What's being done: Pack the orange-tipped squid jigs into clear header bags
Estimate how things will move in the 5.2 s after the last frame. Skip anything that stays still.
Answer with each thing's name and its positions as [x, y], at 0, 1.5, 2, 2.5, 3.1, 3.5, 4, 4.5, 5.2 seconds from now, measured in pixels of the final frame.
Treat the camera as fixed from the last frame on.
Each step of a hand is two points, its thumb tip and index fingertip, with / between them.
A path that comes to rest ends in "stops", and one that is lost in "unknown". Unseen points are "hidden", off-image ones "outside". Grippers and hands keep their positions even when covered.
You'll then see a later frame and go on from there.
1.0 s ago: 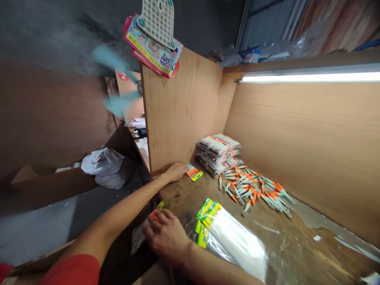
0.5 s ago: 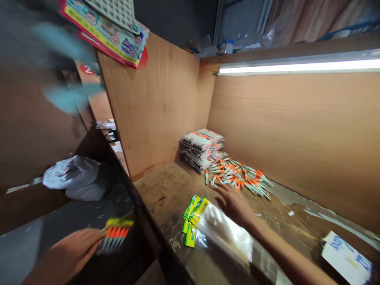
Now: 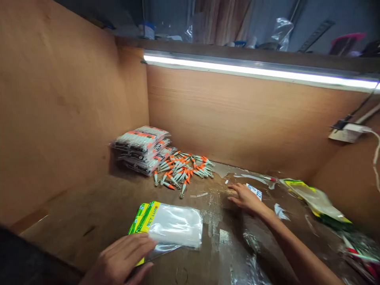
white card sleeve with blue lettering: [254, 192] [219, 215] [205, 217] stops
pile of orange-tipped squid jigs: [183, 169] [185, 172] [180, 172] [182, 172] [183, 173] [184, 173] [191, 176] [190, 178] [192, 173]
left hand: [144, 261]/[155, 247] [210, 211]/[216, 199] [166, 175]/[159, 173] [175, 180]/[172, 178] [175, 181]/[171, 174] [174, 181]/[170, 174] [186, 187]/[185, 182] [188, 187]/[187, 183] [193, 188]/[196, 184]
right hand: [229, 200]/[227, 188] [196, 161]/[197, 159] unknown

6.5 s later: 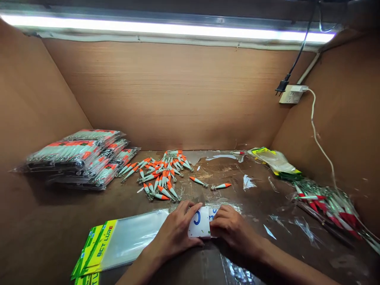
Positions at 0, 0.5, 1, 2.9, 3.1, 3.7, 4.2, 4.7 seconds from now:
white card sleeve with blue lettering: [201, 222] [206, 226] [206, 214] [202, 218] [205, 217] [205, 216] [203, 207] [204, 215]
orange-tipped squid jig: [217, 213] [210, 229] [210, 223] [209, 228] [208, 228] [207, 228] [208, 218] [206, 226]
orange-tipped squid jig: [222, 186] [219, 186] [218, 208] [206, 222] [204, 223] [203, 222] [205, 212] [202, 220]
orange-tipped squid jig: [198, 181] [198, 181] [198, 181] [211, 214] [210, 216] [209, 214] [208, 203] [208, 213]
orange-tipped squid jig: hidden hidden hidden hidden hidden [181, 170] [207, 194] [205, 207]
left hand: [201, 245]/[204, 205] [194, 247]/[201, 206] [190, 230]/[196, 196] [192, 239]/[193, 199] [194, 245]/[194, 205] [192, 241]/[193, 202] [186, 224]/[191, 194] [187, 233]/[193, 201]
right hand: [212, 230]/[212, 234] [226, 189]/[221, 182] [231, 207]/[224, 206] [207, 214]/[208, 217] [197, 193]/[199, 197] [180, 173]/[176, 167] [215, 196]/[214, 196] [205, 196]/[202, 199]

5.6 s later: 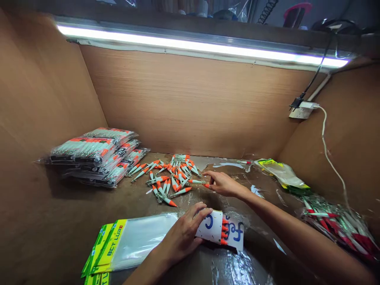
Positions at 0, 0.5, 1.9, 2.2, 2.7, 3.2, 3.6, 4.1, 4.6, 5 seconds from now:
white card sleeve with blue lettering: [218, 229] [219, 232] [217, 229] [216, 229] [216, 235] [226, 222] [234, 232] [228, 216] [234, 224] [235, 234]
clear bag with yellow-green header: [140, 241] [140, 241] [140, 241] [140, 241] [151, 239] [140, 235] [191, 224] [193, 220] [191, 235] [190, 235]
orange-tipped squid jig: [202, 184] [197, 183] [226, 223] [223, 221] hidden hidden hidden hidden hidden hidden
left hand: [196, 239]/[212, 211] [202, 245]/[214, 213] [205, 245]/[215, 212] [207, 248]/[214, 215] [173, 230]/[175, 215] [148, 214]/[149, 219] [200, 211]/[201, 207] [192, 208]/[190, 217] [199, 222]/[192, 231] [200, 222]/[204, 210]
right hand: [208, 185]/[202, 175] [202, 184]/[197, 176] [225, 219]/[225, 218] [224, 216]/[223, 219] [228, 248]/[212, 219] [229, 236]/[219, 214] [219, 205]/[217, 209] [237, 234]/[235, 204] [260, 241]/[240, 207] [258, 251]/[237, 213]

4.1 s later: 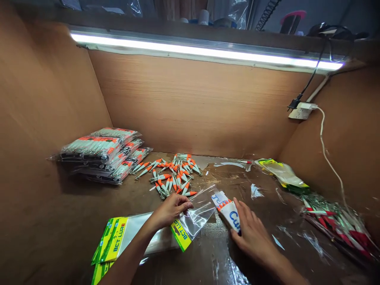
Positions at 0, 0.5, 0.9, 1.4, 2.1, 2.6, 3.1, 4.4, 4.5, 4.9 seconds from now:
white card sleeve with blue lettering: [228, 211] [234, 219] [234, 228] [228, 228] [223, 236] [224, 236] [225, 236] [214, 233] [214, 233] [217, 235]
clear bag with yellow-green header: [194, 215] [193, 229] [191, 229] [187, 232] [183, 230] [183, 230] [184, 231] stops
left hand: [194, 203]/[191, 212] [200, 216]/[194, 225] [201, 217]/[205, 205] [207, 247]/[210, 222] [212, 245]/[209, 235] [213, 249]/[212, 231] [211, 248]/[215, 241] [211, 258]/[218, 257] [213, 263]/[219, 258] [207, 251]/[211, 218]
right hand: [236, 229]/[235, 200] [258, 235]/[240, 203] [256, 244]/[236, 208] [252, 246]/[234, 209] [244, 253]/[224, 214] [246, 253]/[225, 214] [245, 254]/[225, 215] [233, 253]/[217, 227] stops

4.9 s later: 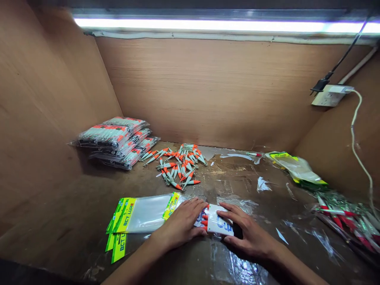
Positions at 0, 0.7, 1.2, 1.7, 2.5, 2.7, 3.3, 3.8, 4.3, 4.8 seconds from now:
white card sleeve with blue lettering: [216, 221] [221, 217] [198, 161] [202, 171] [208, 186] [208, 188] [224, 201] [224, 206] [224, 199] [259, 182]
clear bag with yellow-green header: [187, 215] [188, 210] [200, 195] [203, 206] [205, 222] [205, 222] [214, 221] [212, 225] [212, 220] [212, 218]
left hand: [205, 234]/[210, 205] [222, 242]/[218, 206] [214, 188]/[211, 166] unknown
right hand: [228, 240]/[218, 214] [228, 235]/[223, 201] [255, 203]/[265, 177] [249, 198]/[253, 179] [198, 183]/[200, 160] [199, 184]/[201, 167] [219, 189]/[223, 175] [216, 198]/[220, 181] [219, 186]/[225, 170] [259, 169]/[262, 160]

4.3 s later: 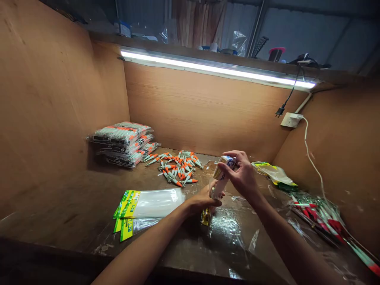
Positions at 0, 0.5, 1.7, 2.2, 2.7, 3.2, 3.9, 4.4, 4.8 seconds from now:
white card sleeve with blue lettering: [221, 176] [246, 175] [245, 182] stops
clear bag with yellow-green header: [211, 203] [211, 201] [218, 194] [222, 201] [220, 201] [217, 209] stops
left hand: [222, 206]/[224, 188] [211, 195]/[218, 177] [225, 194]/[222, 190] [230, 205]/[226, 197] [228, 203]/[225, 195] [221, 219]/[222, 195] [220, 220]/[222, 199] [221, 218]/[223, 199] [227, 200]/[229, 198]
right hand: [218, 165]/[222, 157] [246, 163]/[248, 159] [226, 186]/[225, 192] [241, 181]/[236, 178] [237, 185]/[231, 180] [235, 192]/[230, 191] [232, 201]/[228, 201] [231, 201]/[226, 201] [232, 203]/[228, 203]

